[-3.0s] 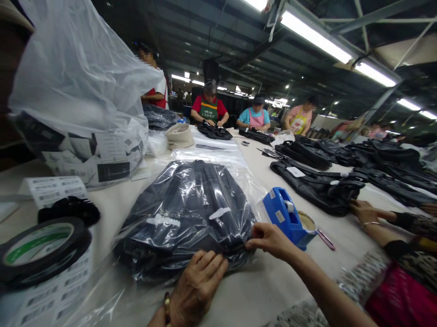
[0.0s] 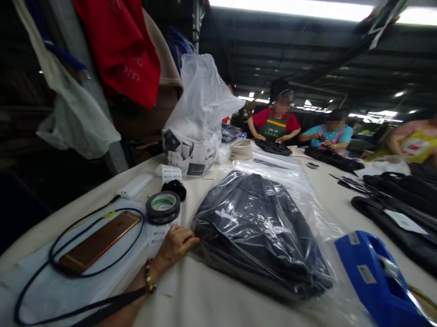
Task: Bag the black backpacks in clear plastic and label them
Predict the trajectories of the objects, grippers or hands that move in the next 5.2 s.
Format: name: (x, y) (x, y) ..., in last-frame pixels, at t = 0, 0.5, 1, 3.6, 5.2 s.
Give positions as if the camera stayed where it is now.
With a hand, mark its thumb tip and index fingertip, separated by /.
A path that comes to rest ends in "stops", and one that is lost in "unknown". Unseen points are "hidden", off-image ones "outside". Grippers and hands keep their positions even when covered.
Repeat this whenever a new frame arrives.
black backpack in clear plastic bag: (259, 232) (263, 224) (265, 226) (236, 231) hidden
left hand: (199, 236)/(192, 245) (201, 237)/(194, 244) (201, 242)/(195, 245) (280, 256)/(273, 237) (164, 246)/(164, 247)

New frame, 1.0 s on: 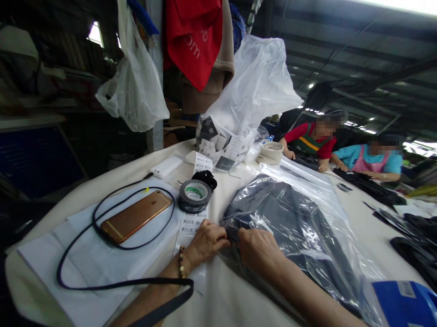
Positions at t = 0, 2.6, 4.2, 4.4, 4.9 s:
black backpack in clear plastic bag: (290, 241) (254, 236) hidden (288, 230) (288, 230)
left hand: (229, 243)/(223, 244) (322, 285)/(308, 260) (197, 239)/(194, 239) (202, 245)/(203, 235) (202, 240)/(204, 232)

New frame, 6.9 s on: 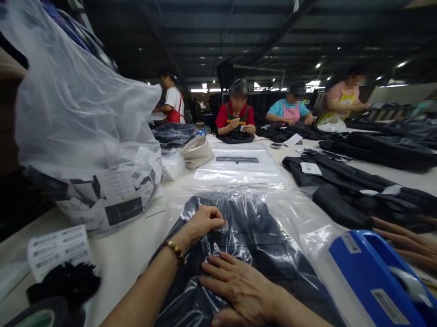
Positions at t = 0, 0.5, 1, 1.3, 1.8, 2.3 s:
left hand: (226, 222)/(222, 224) (230, 223)/(227, 226) (231, 224)/(229, 227) (231, 224)/(229, 227) (228, 226)/(229, 223) (234, 244)/(237, 230)
right hand: outside/(198, 281) (214, 294)/(201, 282) (213, 290)/(201, 281) (213, 289)/(201, 279) (211, 289)/(202, 280) (207, 294)/(196, 283)

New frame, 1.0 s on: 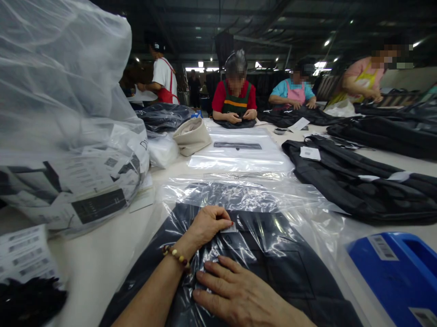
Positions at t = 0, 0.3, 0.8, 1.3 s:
left hand: (232, 223)/(230, 226) (232, 223)/(229, 226) (229, 224)/(229, 220) (236, 247)/(239, 229)

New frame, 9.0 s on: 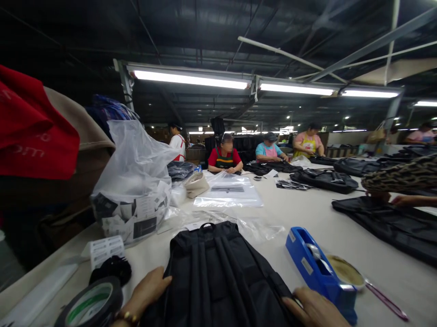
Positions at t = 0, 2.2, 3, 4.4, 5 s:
black backpack with hang tag: (215, 280) (220, 243) (217, 239) (211, 261) (213, 256)
empty clear plastic bag: (229, 224) (235, 212) (231, 205) (226, 204) (226, 204)
left hand: (170, 275)/(168, 277) (190, 235)/(180, 225) (198, 215)/(194, 222) (200, 249)/(197, 248) (202, 246)/(197, 250)
right hand: (286, 299)/(286, 297) (257, 198)/(258, 192) (252, 194)/(251, 199) (221, 238)/(217, 230) (214, 235)/(214, 237)

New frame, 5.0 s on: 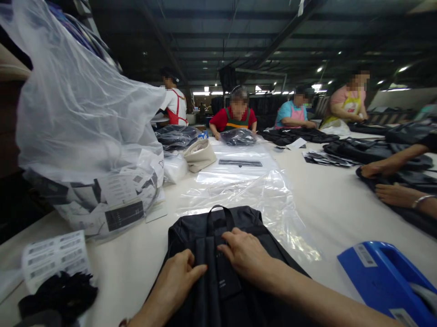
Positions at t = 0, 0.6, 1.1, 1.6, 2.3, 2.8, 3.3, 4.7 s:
black backpack with hang tag: (222, 272) (230, 246) (230, 246) (230, 246) (232, 267) outside (241, 285) (239, 251)
empty clear plastic bag: (249, 202) (249, 202) (234, 184) (233, 185) (240, 192) (240, 192) (240, 192) (245, 178)
left hand: (204, 262)/(194, 269) (194, 194)/(185, 200) (176, 174)/(177, 175) (192, 194)/(185, 191) outside/(220, 310) unknown
right hand: (223, 244)/(223, 245) (273, 182)/(288, 172) (276, 164)/(276, 168) (265, 187)/(278, 178) (281, 247)/(277, 237) (303, 307)/(299, 311) (284, 256)/(278, 251) (268, 161)/(274, 159)

